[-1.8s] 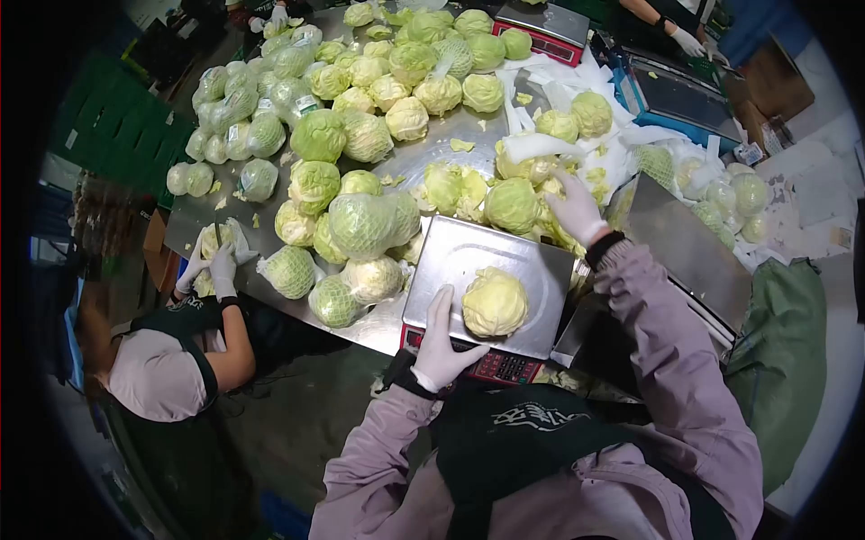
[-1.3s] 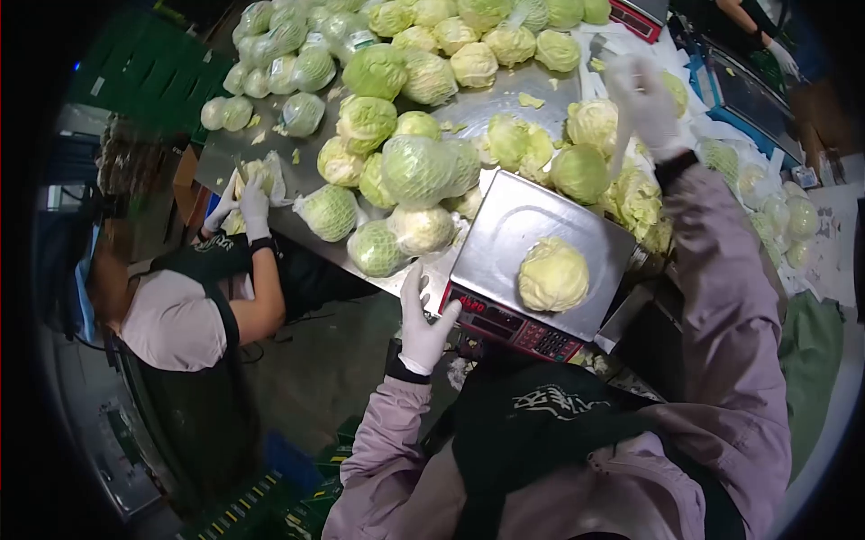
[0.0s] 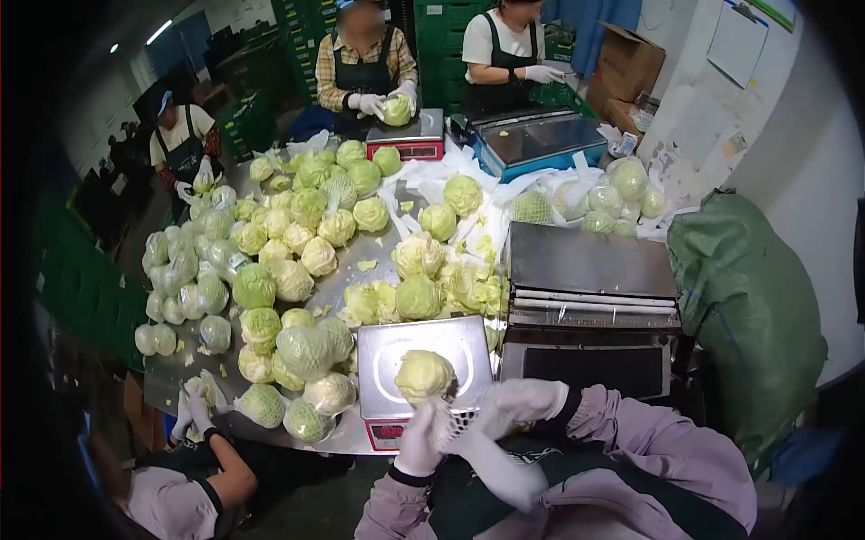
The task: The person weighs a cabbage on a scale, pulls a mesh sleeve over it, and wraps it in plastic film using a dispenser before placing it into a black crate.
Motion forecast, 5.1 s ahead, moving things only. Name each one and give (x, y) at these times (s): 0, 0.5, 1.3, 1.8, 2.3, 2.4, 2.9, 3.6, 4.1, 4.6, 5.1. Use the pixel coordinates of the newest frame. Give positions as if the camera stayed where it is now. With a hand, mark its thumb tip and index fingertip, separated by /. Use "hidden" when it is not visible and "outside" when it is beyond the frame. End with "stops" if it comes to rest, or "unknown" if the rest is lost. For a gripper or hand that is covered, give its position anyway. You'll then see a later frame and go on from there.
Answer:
pale cabbage: (424, 377) (427, 392) (495, 444) (541, 405) (615, 370) (613, 354) (626, 255) (620, 262) (620, 262) (622, 252) (623, 361)
white foam mesh sleeve: (489, 459) (431, 394) (477, 445) (552, 409) (601, 355) (602, 326) (622, 252) (616, 256) (616, 256) (618, 256) (619, 363)
clear plastic film: hidden hidden hidden hidden hidden hidden hidden (620, 303) (666, 202) (613, 262) (622, 352)
left hand: (437, 430)/(447, 422) (399, 396)/(409, 386) (458, 385)/(476, 373) (514, 376)/(548, 374) (595, 343)/(603, 316) (586, 302)/(570, 274) (623, 240)/(612, 236) (578, 310)/(584, 305) (619, 192)/(620, 168) (602, 279)/(592, 254) (579, 363)/(597, 384)
right hand: (497, 403)/(477, 413) (441, 373)/(435, 366) (504, 415)/(507, 408) (587, 391)/(586, 396) (618, 346)/(592, 348) (643, 326)/(615, 322) (646, 248)/(641, 250) (658, 308)/(653, 307) (702, 211)/(693, 190) (635, 271)/(626, 244) (648, 357)/(630, 383)

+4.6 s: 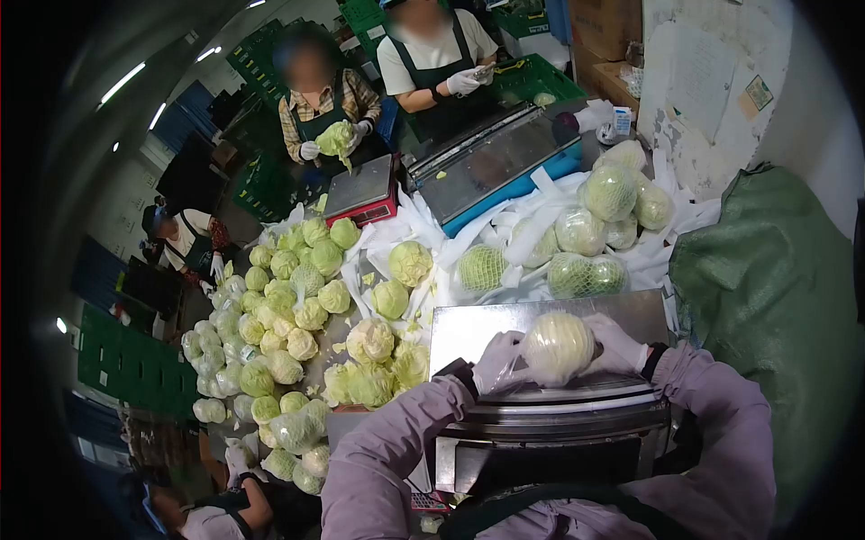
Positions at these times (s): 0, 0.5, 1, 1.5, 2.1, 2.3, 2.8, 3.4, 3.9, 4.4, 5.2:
pale cabbage: (558, 346) (535, 486) (506, 502) (545, 506) (524, 512) (513, 516) (529, 497) outside outside (497, 522) (625, 223)
white foam mesh sleeve: (558, 346) (536, 483) (507, 500) (547, 504) (525, 511) (515, 515) (529, 496) outside outside (498, 521) (626, 223)
clear plastic film: (551, 354) (545, 468) (525, 500) (541, 502) (520, 510) (514, 514) (539, 498) outside outside (499, 520) (626, 223)
left hand: (533, 378)/(529, 340) (470, 487)/(495, 506) (436, 491)/(441, 500) (475, 512)/(483, 519) (482, 518)/(475, 519) (444, 502)/(448, 515) (485, 498)/(483, 502) (538, 539)/(539, 538) outside (484, 523)/(486, 492) (339, 503)/(329, 491)
right hand: (580, 369)/(573, 325) (590, 472)/(570, 491) (609, 496)/(609, 500) (587, 492)/(580, 498) (564, 508)/(563, 514) (593, 509)/(585, 513) (605, 499)/(599, 507) (598, 512)/(598, 510) outside (518, 492)/(495, 491) (610, 219)/(631, 206)

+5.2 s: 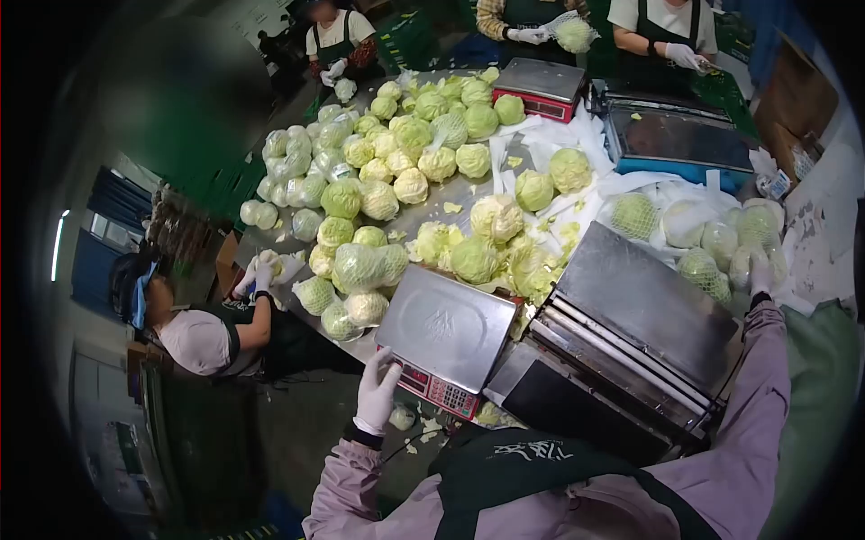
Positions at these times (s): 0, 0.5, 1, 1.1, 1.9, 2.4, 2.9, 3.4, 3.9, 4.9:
pale cabbage: (752, 265) (768, 272) stops
white foam mesh sleeve: (752, 265) (768, 272) stops
clear plastic film: (752, 265) (768, 272) stops
large pale cabbage: (496, 217) (496, 217) (480, 204) (474, 195) (443, 332) (432, 339) stops
left hand: (398, 368)/(390, 350) (469, 224)/(455, 199) (467, 190)/(471, 196) (448, 181)/(469, 192) (414, 326)/(453, 338) (383, 345)/(400, 348) (334, 336)/(345, 328) (357, 341)/(360, 325) (416, 368)/(399, 334) (413, 341)/(409, 315)
right hand: (746, 253)/(761, 255) (697, 294)/(709, 271) (572, 420)/(588, 404) (560, 417)/(576, 401) (448, 328)/(464, 313) (456, 335)/(462, 320) (468, 319)/(467, 311) (447, 313)/(456, 304) (438, 322)/(443, 306) (437, 311)/(439, 304)

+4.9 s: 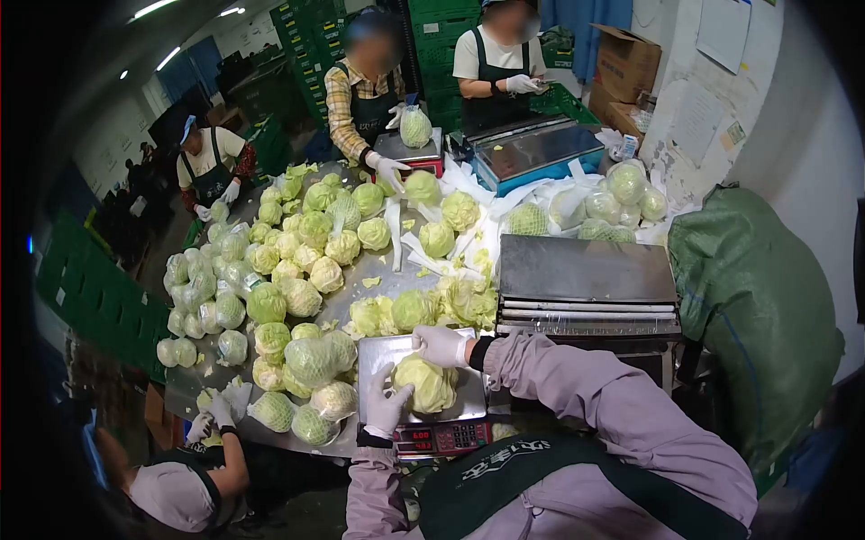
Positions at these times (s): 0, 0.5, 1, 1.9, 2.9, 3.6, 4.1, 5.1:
large pale cabbage: (426, 382) (426, 385) (422, 388) (432, 382) (431, 383) (430, 373) (399, 360) (376, 393)
outer cabbage leaf: hidden hidden (426, 424) (431, 433) (444, 439) (451, 434) (449, 411) (412, 282)
left hand: (411, 388)/(393, 369) (393, 385)/(390, 383) (412, 402)/(414, 381) (429, 393)/(425, 359) (429, 388)/(421, 356) (445, 397)/(417, 351) (391, 354)/(382, 339) (345, 403)/(366, 386)
right hand: (418, 351)/(416, 346) (406, 394)/(401, 366) (450, 438)/(435, 421) (450, 424)/(441, 417) (468, 432)/(451, 421) (470, 429)/(452, 416) (478, 415)/(452, 405) (419, 347)/(414, 341)

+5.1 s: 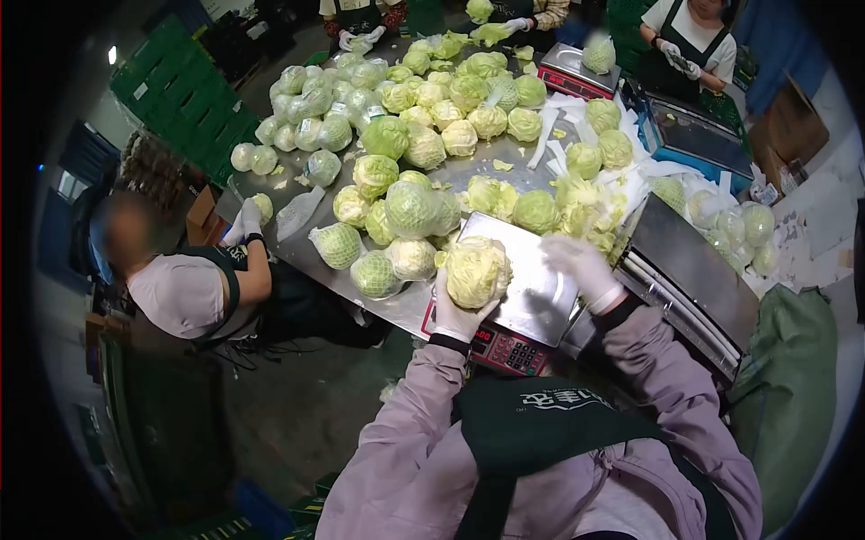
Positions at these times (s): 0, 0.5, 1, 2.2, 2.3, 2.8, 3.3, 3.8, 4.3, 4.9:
large pale cabbage: (476, 271) (488, 282) (485, 286) (496, 285) (496, 285) (495, 285) (491, 281) (492, 281) (492, 283) (506, 274)
left hand: (443, 266)/(470, 259) (471, 284)/(468, 277) (465, 287)/(469, 283) (481, 281)/(475, 282) (481, 280)/(475, 282) (482, 278)/(478, 279) (465, 270)/(481, 274) (468, 272)/(484, 274) (470, 272)/(487, 275) (516, 298)/(494, 252)
right hand: (555, 247)/(549, 239) (522, 290)/(520, 291) (563, 266)/(562, 253) (534, 291)/(535, 289) (536, 293)/(536, 292) (532, 298)/(533, 291) (578, 282)/(578, 271) (512, 304)/(524, 279) (535, 296)/(531, 285) (557, 294)/(563, 268)

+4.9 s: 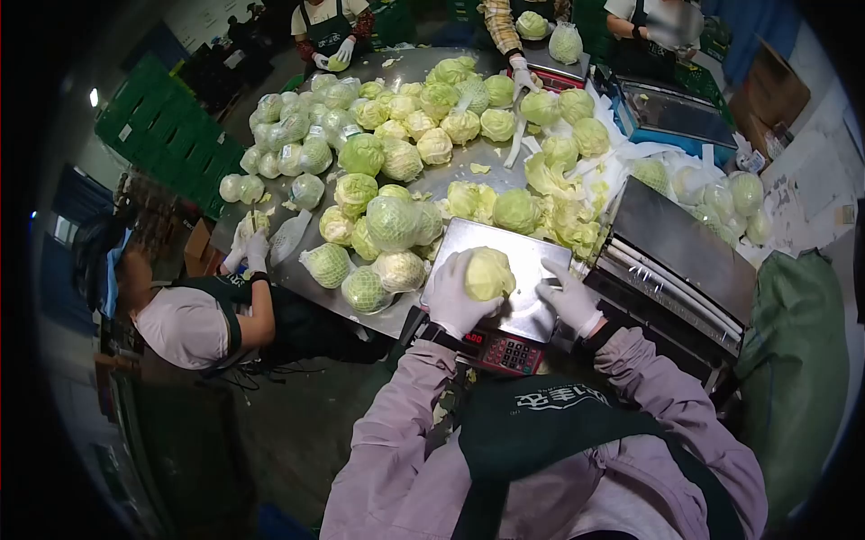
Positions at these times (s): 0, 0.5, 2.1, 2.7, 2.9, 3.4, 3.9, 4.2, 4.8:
white foam mesh sleeve: hidden hidden (597, 153) (619, 104) (638, 271) (605, 376) (522, 379) (573, 345) (515, 312)
left hand: (496, 298)/(469, 255) (488, 283)/(462, 247) (397, 284)/(396, 277) (419, 299)/(416, 283) (475, 306)/(473, 287) (540, 337)/(540, 318) (495, 311)/(522, 309) (526, 342)/(556, 346) (499, 335)/(497, 313)
right hand: (539, 289)/(543, 263) (535, 306)/(534, 284) (577, 168)/(582, 162) (631, 118)/(632, 105) (670, 188)/(650, 158) (551, 318)/(551, 308) (557, 331)/(545, 348) (579, 289)/(558, 290) (530, 288)/(537, 283)

